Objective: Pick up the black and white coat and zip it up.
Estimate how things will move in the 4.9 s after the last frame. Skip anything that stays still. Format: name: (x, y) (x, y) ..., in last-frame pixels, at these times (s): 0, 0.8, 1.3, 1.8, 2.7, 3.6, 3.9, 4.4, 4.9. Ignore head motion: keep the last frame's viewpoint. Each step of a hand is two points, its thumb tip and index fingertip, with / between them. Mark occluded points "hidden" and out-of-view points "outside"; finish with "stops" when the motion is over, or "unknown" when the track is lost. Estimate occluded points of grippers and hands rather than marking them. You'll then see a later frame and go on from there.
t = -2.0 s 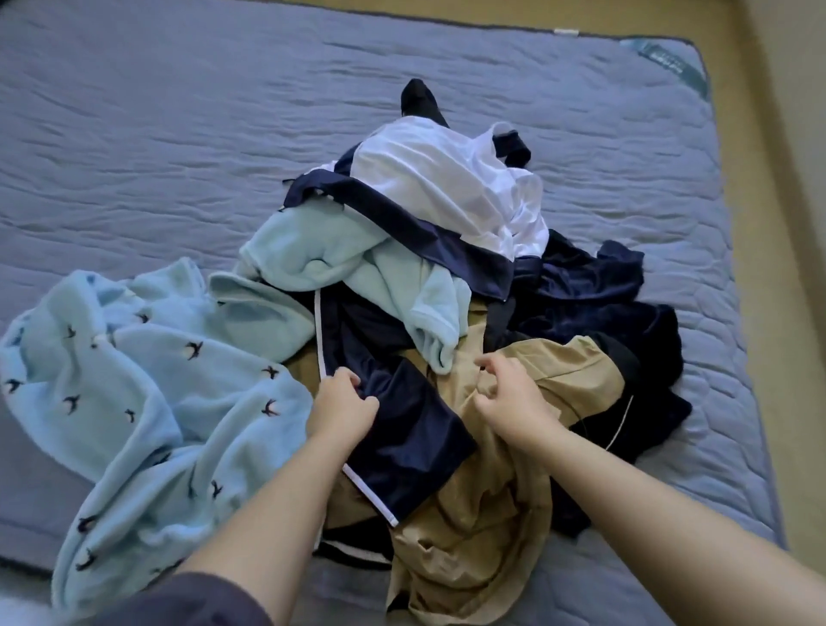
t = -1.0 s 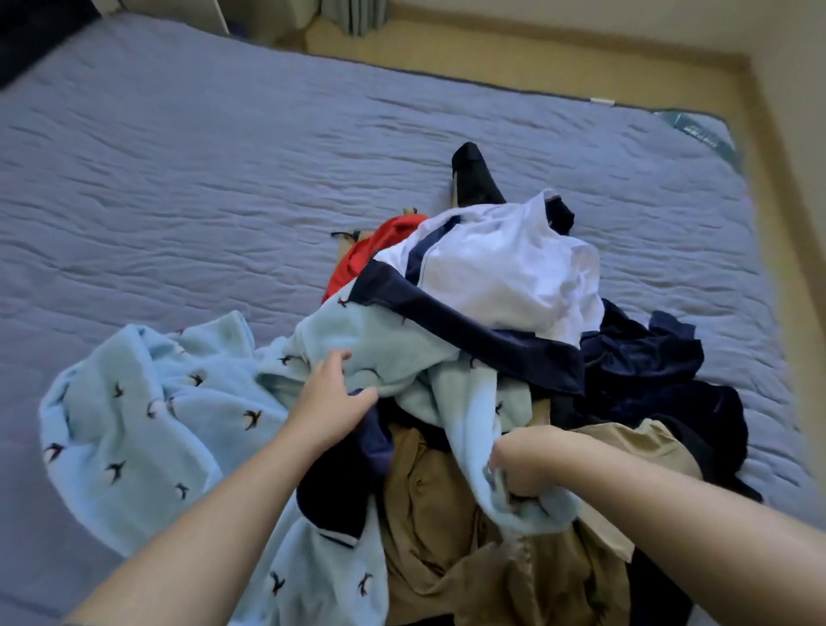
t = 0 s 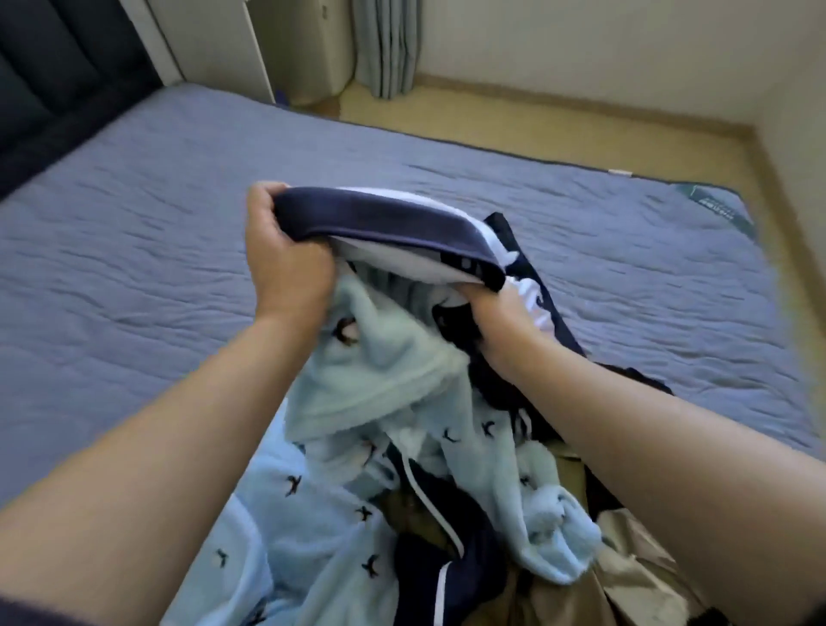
black and white zip coat: (407, 239) (567, 284) (712, 498) outside hidden hidden hidden hidden hidden
left hand: (312, 235)/(303, 202) (590, 141)/(596, 157) (779, 475)/(739, 505) outside unknown
right hand: (461, 280)/(453, 280) outside/(801, 233) outside outside unknown

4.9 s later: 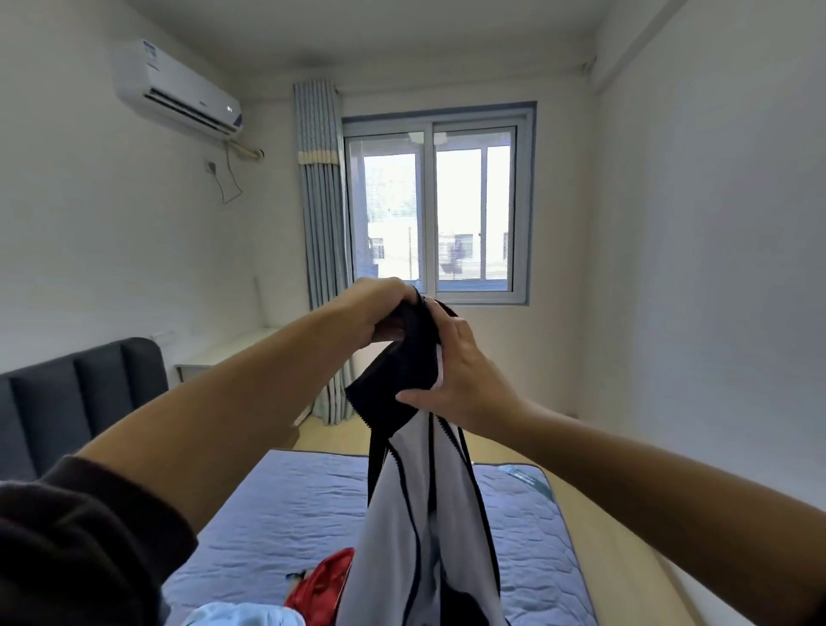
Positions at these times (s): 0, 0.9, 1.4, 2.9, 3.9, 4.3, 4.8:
black and white zip coat: (423, 484) (429, 494) (435, 545) outside outside stops
left hand: (415, 302)/(415, 307) (338, 329)/(344, 335) (335, 356)/(342, 374) outside outside outside outside
right hand: (400, 390)/(424, 300) (500, 336)/(513, 361) (515, 380)/(496, 367) outside outside outside outside

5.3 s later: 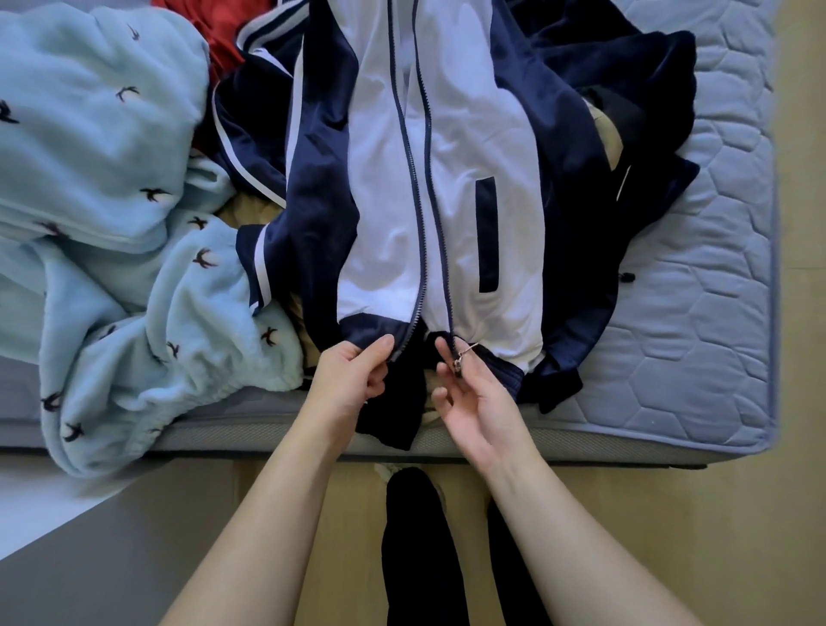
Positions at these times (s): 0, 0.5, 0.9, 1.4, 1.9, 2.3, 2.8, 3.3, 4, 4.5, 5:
black and white zip coat: (432, 194) (443, 200) (443, 200) (447, 202) (453, 199) (448, 182) (431, 181) (430, 161) (444, 191) (445, 219) (456, 231)
left hand: (392, 338)/(382, 359) (447, 310)/(452, 308) (452, 319)/(445, 327) (461, 320)/(454, 333) (480, 330)/(470, 360) (463, 341)/(461, 360) (425, 388)/(407, 406) (458, 296)/(456, 317) (446, 243)/(443, 257) (458, 259)/(446, 272) (426, 298)/(418, 312)
right hand: (455, 356)/(448, 342) (484, 337)/(483, 313) (492, 338)/(491, 314) (497, 339)/(499, 319) (506, 332)/(520, 319) (498, 330)/(499, 343) (499, 245)/(515, 260) (508, 208)/(533, 221) (503, 118)/(522, 127) (514, 156)/(528, 158) (533, 132)/(545, 139)

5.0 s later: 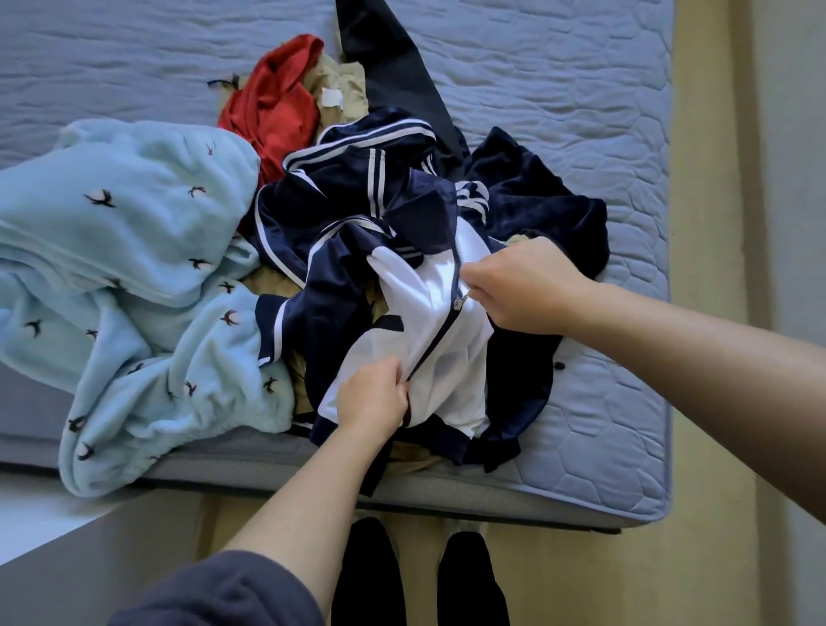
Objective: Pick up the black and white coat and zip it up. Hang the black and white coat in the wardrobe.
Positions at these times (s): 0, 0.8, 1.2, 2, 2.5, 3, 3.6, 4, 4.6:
black and white zip coat: (426, 329) (446, 359) (440, 328) hidden hidden hidden hidden hidden hidden
left hand: (401, 372)/(394, 382) (435, 285)/(433, 279) (407, 325)/(411, 309) unknown
right hand: (476, 281)/(482, 287) (498, 364)/(513, 381) (476, 279)/(506, 287) unknown

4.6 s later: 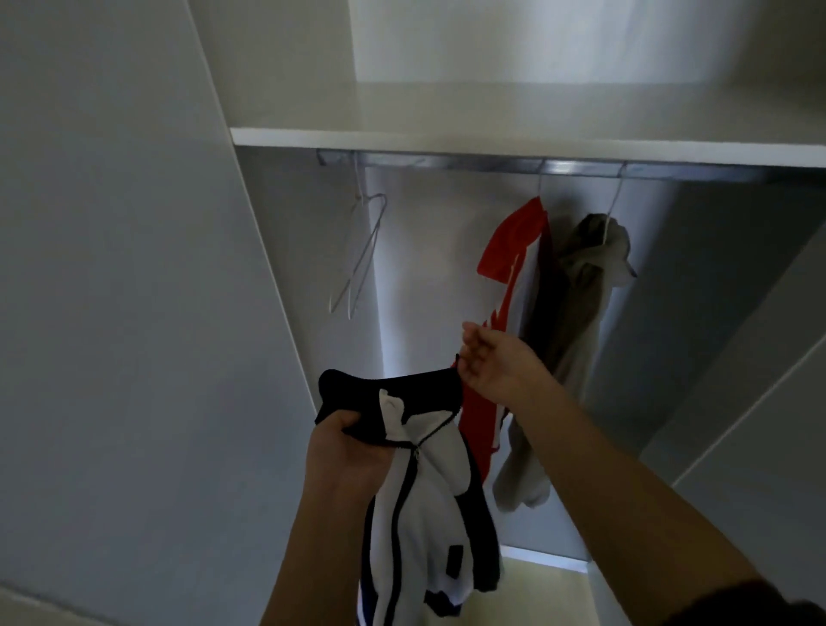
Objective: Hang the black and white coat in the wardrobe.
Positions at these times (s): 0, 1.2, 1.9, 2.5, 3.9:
black and white zip coat: (419, 484) (366, 346) (384, 366) (424, 428) (577, 594)
white wire hanger: (361, 252) (384, 234) (428, 224) (500, 301) (775, 464)
left hand: (376, 416)/(386, 392) (345, 318)/(351, 296) (364, 328)/(370, 306) (416, 368)/(418, 355) (542, 357)/(572, 378)
right hand: (470, 332)/(460, 330) (390, 241)/(378, 244) (445, 239)/(433, 245) (520, 346)/(515, 365) (794, 455)/(819, 557)

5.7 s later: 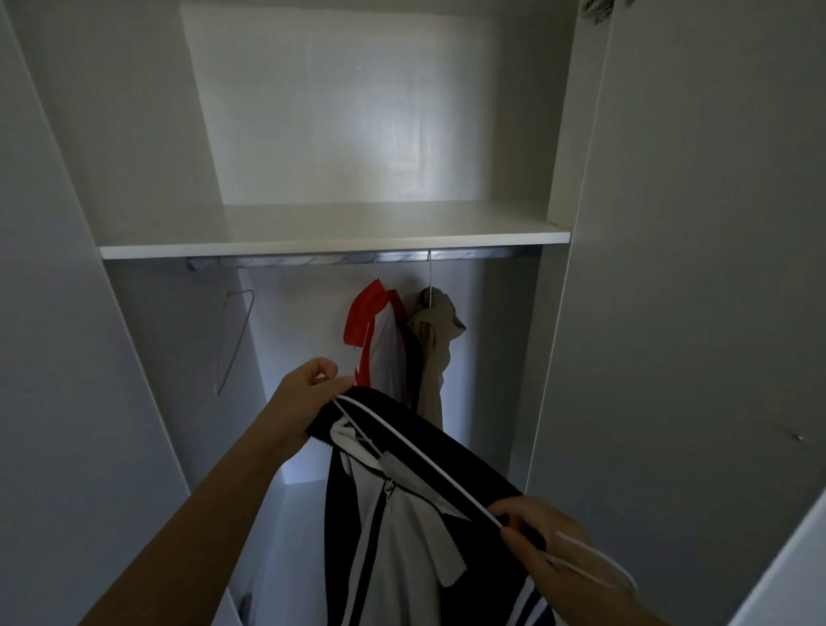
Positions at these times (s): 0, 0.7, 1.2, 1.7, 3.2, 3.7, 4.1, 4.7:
black and white zip coat: hidden (440, 592) (445, 584) (438, 565) (399, 445) (390, 425) (384, 410) (375, 389)
white wire hanger: hidden (467, 508) (451, 482) (456, 447) (446, 440) (422, 397) (404, 366) (380, 324)
red and white jacket: (378, 338) (378, 338) (378, 338) (378, 338) hidden hidden hidden (371, 300)

